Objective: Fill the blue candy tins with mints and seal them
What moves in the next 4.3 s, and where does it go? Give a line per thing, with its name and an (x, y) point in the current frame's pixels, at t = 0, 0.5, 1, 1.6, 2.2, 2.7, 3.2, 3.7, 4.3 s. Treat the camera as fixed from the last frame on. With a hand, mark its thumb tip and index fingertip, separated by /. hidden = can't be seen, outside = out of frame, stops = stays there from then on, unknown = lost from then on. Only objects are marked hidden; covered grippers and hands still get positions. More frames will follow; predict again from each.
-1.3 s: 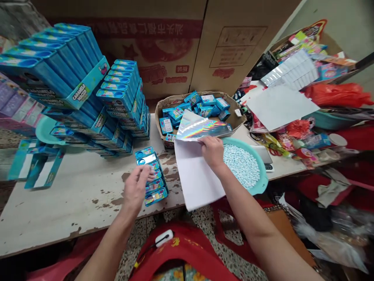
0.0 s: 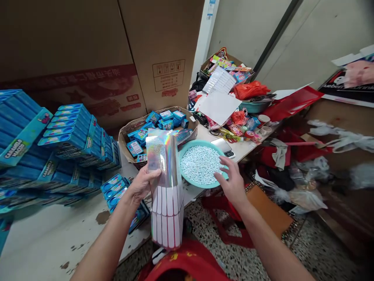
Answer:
holographic sticker sheet: (165, 190) (168, 189) (181, 176) (186, 188) (173, 199) (170, 196) (165, 188) (167, 187) (171, 184)
left hand: (162, 171)/(163, 164) (141, 175)/(140, 169) (151, 180)/(149, 169) (147, 182)/(150, 179) (146, 187)/(148, 189) (141, 174)/(140, 169) (169, 161)/(169, 167) (172, 160)/(172, 166) (177, 157)/(176, 163)
right hand: (210, 175)/(214, 161) (190, 164)/(193, 159) (206, 166)/(213, 160) (214, 172)/(219, 170) (191, 185)/(191, 187) (183, 163)/(180, 163) (180, 157)/(175, 151) (185, 167)/(179, 158) (189, 164)/(184, 156)

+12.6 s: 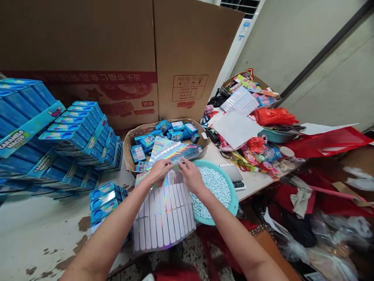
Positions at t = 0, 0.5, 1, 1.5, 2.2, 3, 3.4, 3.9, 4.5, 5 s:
holographic sticker sheet: (163, 209) (169, 210) (166, 211) (168, 202) (174, 201) (174, 201) (164, 204) stops
holographic seal strip: hidden hidden hidden (187, 180) (91, 223) (98, 215) hidden hidden hidden hidden
holographic seal strip: hidden hidden hidden hidden hidden hidden hidden hidden (177, 178) (144, 190)
right hand: (181, 171)/(178, 163) (184, 177)/(180, 168) (181, 178)/(180, 166) (192, 177)/(193, 177) (98, 216)/(95, 218) (108, 208)/(102, 207) (152, 187)/(151, 182) (176, 174)/(179, 165) (180, 178)/(178, 177) (145, 188)/(148, 186)

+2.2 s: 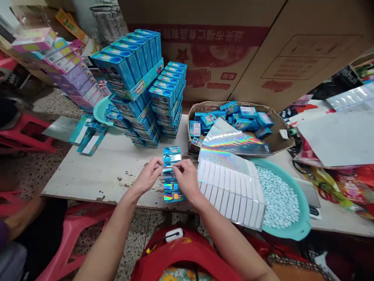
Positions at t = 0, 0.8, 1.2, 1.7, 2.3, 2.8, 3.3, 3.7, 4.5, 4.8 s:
holographic sticker sheet: (230, 187) (230, 187) (219, 183) (218, 185) (224, 185) (227, 185) (227, 185) (227, 185) (223, 186) (224, 186)
holographic seal strip: hidden hidden hidden hidden (253, 167) (226, 164) (165, 157) (168, 159) (171, 157) (171, 157)
left hand: (163, 167)/(164, 167) (165, 177)/(165, 167) (214, 145)/(212, 139) (241, 152)/(238, 153) (241, 153)/(240, 155) (227, 166)/(224, 172) (161, 157)/(162, 156) (163, 159)/(163, 159) (237, 158)/(232, 154) (235, 153)/(233, 154)
right hand: (175, 167)/(173, 168) (178, 164)/(174, 161) (225, 165)/(223, 159) (253, 163)/(259, 154) (259, 168)/(254, 166) (230, 163)/(230, 162) (171, 156)/(170, 156) (176, 156)/(176, 155) (247, 160)/(250, 153) (241, 162)/(242, 155)

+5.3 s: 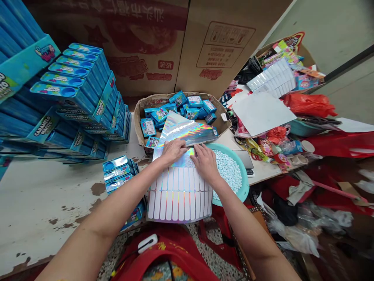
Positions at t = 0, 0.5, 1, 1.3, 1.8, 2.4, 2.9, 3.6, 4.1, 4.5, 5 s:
holographic sticker sheet: (181, 184) (181, 184) (169, 186) (169, 186) (169, 186) (169, 186) (169, 186) (181, 184) (179, 185) (181, 182) (181, 182)
tray of blue candy tins: (122, 190) (122, 190) (122, 190) (122, 190) (125, 195) (24, 236) (35, 215) stops
holographic seal strip: (117, 173) (117, 173) (117, 173) (117, 173) (117, 173) (9, 217) hidden hidden hidden hidden hidden
holographic seal strip: hidden (196, 157) (107, 166) (106, 167) (115, 166) (4, 207) hidden hidden hidden hidden hidden
holographic seal strip: hidden hidden hidden hidden hidden hidden hidden hidden (184, 164) (118, 204) (131, 211)
left hand: (187, 149)/(185, 151) (186, 145)/(187, 143) (102, 171)/(107, 168) (96, 169)/(99, 168) (94, 181)/(102, 171) (13, 221)/(35, 213) (118, 161)/(122, 152) (182, 148)/(183, 149) (182, 154)/(184, 143) (108, 205)/(114, 200) (119, 215)/(119, 213)
right hand: (192, 157)/(193, 146) (202, 154)/(203, 154) (118, 164)/(118, 165) (114, 163)/(115, 163) (113, 165)/(130, 158) unknown

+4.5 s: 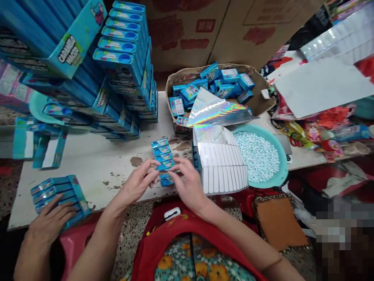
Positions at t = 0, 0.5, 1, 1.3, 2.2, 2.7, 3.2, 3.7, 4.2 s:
holographic sticker sheet: (220, 159) (220, 159) (220, 159) (223, 158) (230, 159) (227, 154) (227, 154) (227, 154) (223, 162)
holographic seal strip: (164, 173) (167, 181) stops
holographic seal strip: hidden hidden hidden hidden (251, 129) (166, 161) (164, 173) (169, 172) (169, 172)
left hand: (161, 171)/(163, 168) (160, 183)/(159, 181) (160, 162)/(159, 162) (221, 126)/(212, 125) (220, 123)/(217, 124) (165, 162)/(167, 162) (159, 175)/(158, 173) (179, 137)/(177, 136) (218, 127)/(216, 127)
right hand: (173, 171)/(171, 172) (170, 179)/(172, 177) (176, 195)/(174, 188) (228, 151)/(225, 144) (257, 129)/(257, 131) (175, 160)/(175, 162) (170, 169)/(173, 170) (225, 167)/(224, 160) (225, 132)/(228, 120)

